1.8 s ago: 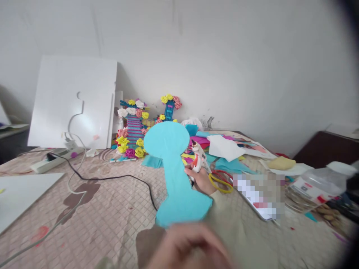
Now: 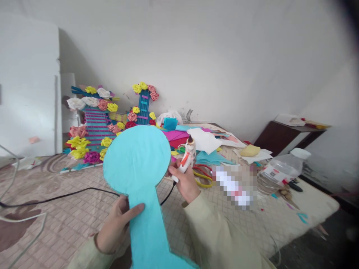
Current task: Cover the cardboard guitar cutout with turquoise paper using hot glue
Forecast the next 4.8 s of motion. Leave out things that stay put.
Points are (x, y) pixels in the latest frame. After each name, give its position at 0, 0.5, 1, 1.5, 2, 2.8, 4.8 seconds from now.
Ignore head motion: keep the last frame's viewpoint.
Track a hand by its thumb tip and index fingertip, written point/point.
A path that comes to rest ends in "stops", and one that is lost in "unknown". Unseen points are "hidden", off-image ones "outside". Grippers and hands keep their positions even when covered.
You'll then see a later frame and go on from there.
turquoise paper-covered guitar cutout: (145, 211) (139, 210) (126, 212) (92, 211) (89, 215) (95, 218) (93, 214)
white hot glue gun: (188, 153) (188, 153) (188, 153) (181, 158) (179, 165) (175, 170) (172, 171)
left hand: (147, 203)/(139, 199) (140, 197)/(134, 196) (130, 191)/(125, 187) (95, 184)/(92, 174) (94, 184)/(94, 178) (105, 189)/(99, 175) (103, 188)/(98, 178)
right hand: (169, 168)/(175, 169) (171, 167)/(175, 167) (172, 165)/(174, 162) (174, 171)/(174, 174) (173, 176)/(174, 184) (168, 179)/(169, 181) (168, 179)/(172, 184)

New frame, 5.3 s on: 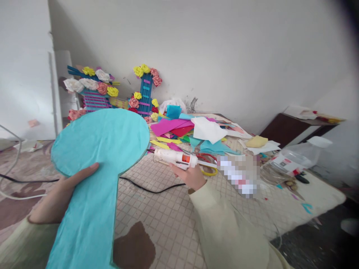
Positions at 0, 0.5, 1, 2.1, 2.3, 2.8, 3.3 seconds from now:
white hot glue gun: (175, 158) (173, 160) (171, 162) (168, 166) (167, 166) (168, 166) (171, 163)
right hand: (171, 165)/(173, 170) (170, 168)/(170, 172) (168, 170)/(169, 175) (165, 173)/(168, 179) (164, 174)/(170, 180) (165, 174)/(170, 180) (167, 171)/(171, 178)

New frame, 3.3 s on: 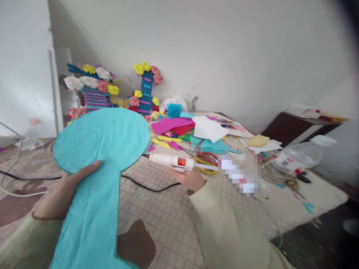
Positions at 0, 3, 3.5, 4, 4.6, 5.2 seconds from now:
turquoise paper-covered guitar cutout: (96, 194) (108, 191) (99, 194) (153, 115) (97, 173) (60, 188)
white hot glue gun: (171, 161) (89, 186) stops
thin wooden stick: hidden (181, 139) (246, 117) (243, 146) (201, 162) (150, 176)
left hand: (105, 170)/(103, 161) (119, 177)/(115, 187) (102, 171)/(109, 153) (93, 161)/(99, 148) (92, 180)/(101, 173) (79, 216)/(83, 207)
right hand: (168, 170)/(171, 176) (162, 138)/(162, 127) (210, 130)/(206, 127) (219, 132)/(221, 130) (204, 170)/(191, 155) (174, 178)/(168, 182)

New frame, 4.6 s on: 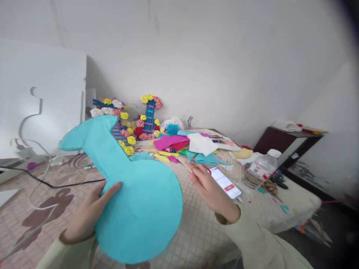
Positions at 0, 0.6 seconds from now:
turquoise paper-covered guitar cutout: (122, 178) (100, 187)
thin wooden stick: (188, 168) (158, 177)
left hand: (122, 181)/(122, 179) (113, 204)/(110, 203)
right hand: (191, 174)/(183, 165) (172, 179)/(168, 181)

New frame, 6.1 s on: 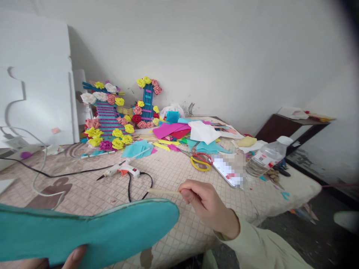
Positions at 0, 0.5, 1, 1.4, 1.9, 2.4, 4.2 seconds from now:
turquoise paper-covered guitar cutout: hidden hidden (83, 193) (119, 185) (115, 185) (129, 187) (153, 197)
thin wooden stick: (168, 193) (186, 171) stops
right hand: (183, 192)/(180, 200) (179, 161)/(177, 160) (160, 195)/(159, 190) (173, 194)/(175, 199) (169, 219)/(167, 219) (166, 226)/(170, 236) (162, 170)/(161, 176)

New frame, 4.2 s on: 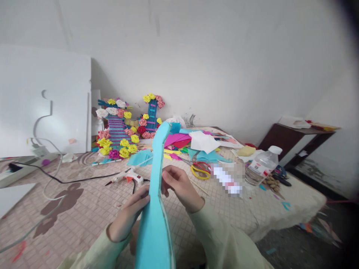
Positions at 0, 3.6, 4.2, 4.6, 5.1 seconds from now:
turquoise paper-covered guitar cutout: (155, 198) (143, 190) (150, 208) (146, 207) (113, 212)
right hand: (163, 173)/(162, 179) (172, 201)/(169, 209) (153, 185)/(154, 185) (156, 178)/(156, 183) (146, 169)/(146, 175)

